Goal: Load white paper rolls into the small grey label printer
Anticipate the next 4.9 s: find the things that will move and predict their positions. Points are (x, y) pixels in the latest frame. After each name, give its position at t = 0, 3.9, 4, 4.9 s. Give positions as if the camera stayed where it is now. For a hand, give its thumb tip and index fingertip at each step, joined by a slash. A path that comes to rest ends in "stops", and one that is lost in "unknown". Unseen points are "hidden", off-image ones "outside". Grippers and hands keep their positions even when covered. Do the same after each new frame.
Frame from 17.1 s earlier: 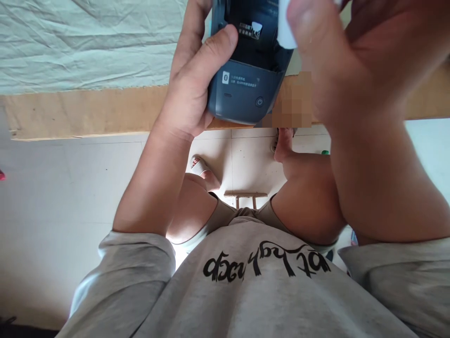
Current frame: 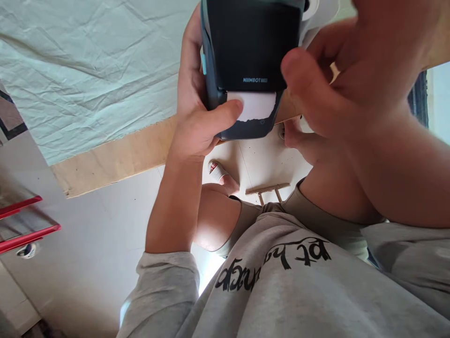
thick white paper roll with small core: (315, 15) (315, 15) (315, 15) (309, 47)
thin white paper roll with wide black core: (252, 105) outside stops
left hand: (243, 106)/(226, 13) (214, 40)/(237, 45) (215, 40)/(237, 42) (219, 39)/(245, 43)

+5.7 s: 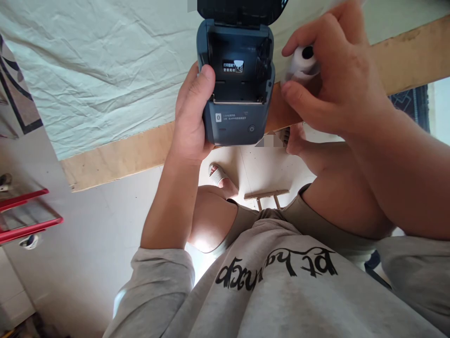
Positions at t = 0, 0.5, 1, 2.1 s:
thick white paper roll with small core: (302, 66) (343, 13) (245, 49) (246, 114)
left hand: (210, 58)/(233, 61) (213, 62)/(231, 66) (206, 57)/(233, 57) (241, 110)/(217, 23)
right hand: (293, 88)/(284, 52) (322, 52)/outside (252, 72)/(245, 41) unknown

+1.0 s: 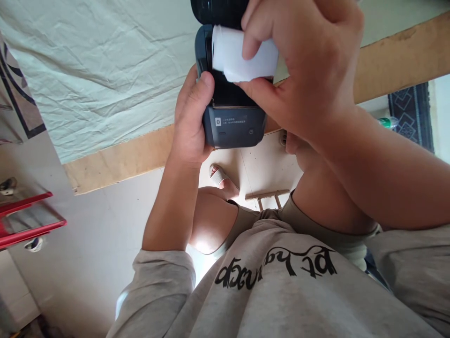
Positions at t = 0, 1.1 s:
small grey label printer: (233, 94) (237, 85)
thick white paper roll with small core: (240, 54) (243, 117)
left hand: (203, 63)/(229, 61) (238, 114)/(212, 30)

